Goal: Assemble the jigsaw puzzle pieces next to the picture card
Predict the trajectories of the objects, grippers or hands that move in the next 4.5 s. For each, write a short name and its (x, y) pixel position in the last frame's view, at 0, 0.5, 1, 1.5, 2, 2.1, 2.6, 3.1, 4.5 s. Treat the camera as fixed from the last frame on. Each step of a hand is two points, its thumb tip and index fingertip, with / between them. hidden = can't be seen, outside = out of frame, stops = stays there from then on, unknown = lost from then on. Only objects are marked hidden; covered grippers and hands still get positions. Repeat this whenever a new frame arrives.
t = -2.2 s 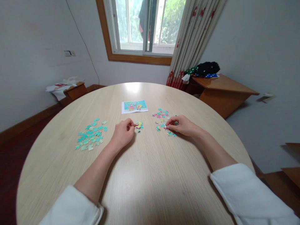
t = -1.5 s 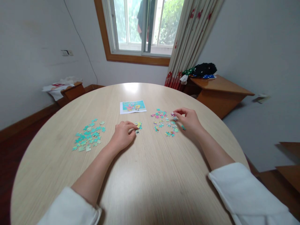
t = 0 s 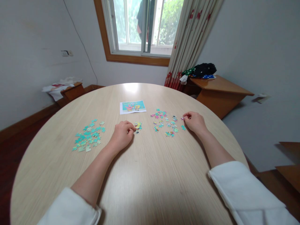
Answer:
teal and yellow puzzle piece: (168, 134) (167, 133) (166, 132) (166, 131) (165, 132) (165, 131) (164, 131) (163, 131) (149, 128)
left hand: (131, 130)/(136, 132) (131, 130)/(136, 132) (131, 131)/(137, 132) (131, 131)/(137, 132) (131, 131)/(137, 132) (131, 131)/(137, 133) (131, 131)/(137, 133) (131, 131)/(137, 133) (144, 130)/(142, 130)
right hand: (185, 117)/(183, 117) (166, 135)/(167, 132) (167, 135)/(166, 132) (166, 134)/(165, 131) (166, 134)/(165, 131) (166, 134)/(165, 131) (164, 135)/(165, 132) (164, 134)/(165, 132) (150, 131)/(148, 133)

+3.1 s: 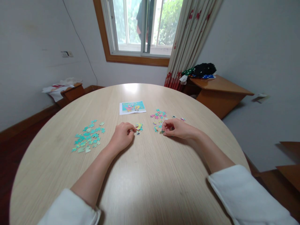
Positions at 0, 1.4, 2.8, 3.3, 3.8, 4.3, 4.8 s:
teal and yellow puzzle piece: (162, 131) (149, 129) (129, 119) (124, 117) (123, 117) (125, 118) (131, 124)
left hand: (131, 132)/(136, 134) (143, 131)/(142, 131) (131, 119)/(129, 119) (124, 116)/(123, 116) (123, 117)/(122, 117) (124, 118)/(122, 118) (129, 123)/(129, 124)
right hand: (164, 134)/(165, 133) (150, 131)/(148, 133) (151, 129)/(150, 132) (151, 130)/(150, 133) unknown

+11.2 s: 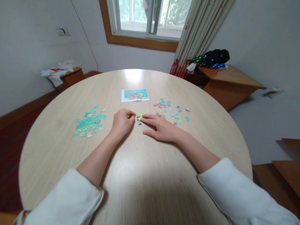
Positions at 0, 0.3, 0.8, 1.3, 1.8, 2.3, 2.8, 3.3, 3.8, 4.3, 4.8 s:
right hand: (143, 132)/(137, 122) (143, 132)/(137, 122) (143, 132)/(138, 121) (144, 124)/(139, 118) (155, 114)/(150, 110) (176, 109)/(169, 106) (184, 108)/(179, 107) (191, 108)/(186, 106) (187, 110)/(179, 109) (178, 109)/(173, 108) (164, 113)/(160, 112)

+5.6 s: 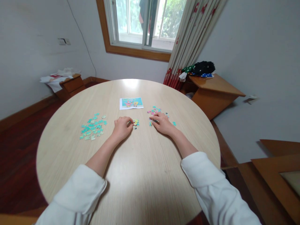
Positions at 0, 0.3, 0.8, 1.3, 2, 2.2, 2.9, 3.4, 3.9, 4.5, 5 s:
left hand: (131, 124)/(133, 124) (131, 124)/(133, 124) (131, 125)/(133, 124) (131, 124)/(133, 124) (131, 124)/(133, 123) (130, 124)/(133, 123) (129, 125)/(133, 124) (125, 125)/(130, 126) (127, 126)/(131, 129) (129, 126)/(132, 129) (131, 128)/(137, 125)
right hand: (152, 122)/(149, 119) (152, 122)/(149, 119) (152, 122)/(148, 119) (151, 121)/(149, 120) (151, 121)/(150, 121) (151, 121)/(150, 121) (151, 121)/(150, 120) (151, 121)/(150, 120) (152, 119)/(152, 117) stops

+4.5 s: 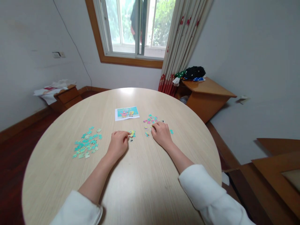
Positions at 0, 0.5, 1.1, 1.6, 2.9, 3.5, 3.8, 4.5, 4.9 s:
light green puzzle piece: (146, 128) (146, 128) (146, 128) (147, 129) (146, 130) (143, 133) (139, 132) (136, 132) (135, 131)
left hand: (125, 138)/(129, 141) (127, 140)/(134, 136) (126, 140)/(133, 134) (127, 138)/(134, 132) (123, 135)/(128, 130) (127, 134)/(131, 133) (133, 135)/(134, 135) (135, 136)/(136, 131) (132, 135)/(134, 131)
right hand: (153, 128)/(151, 128) (152, 128)/(150, 128) (152, 127)/(149, 128) (147, 132)/(145, 131) (147, 134)/(147, 134) (145, 134)/(143, 134) (140, 134)/(140, 135) (136, 134)/(137, 131) (136, 134)/(135, 130)

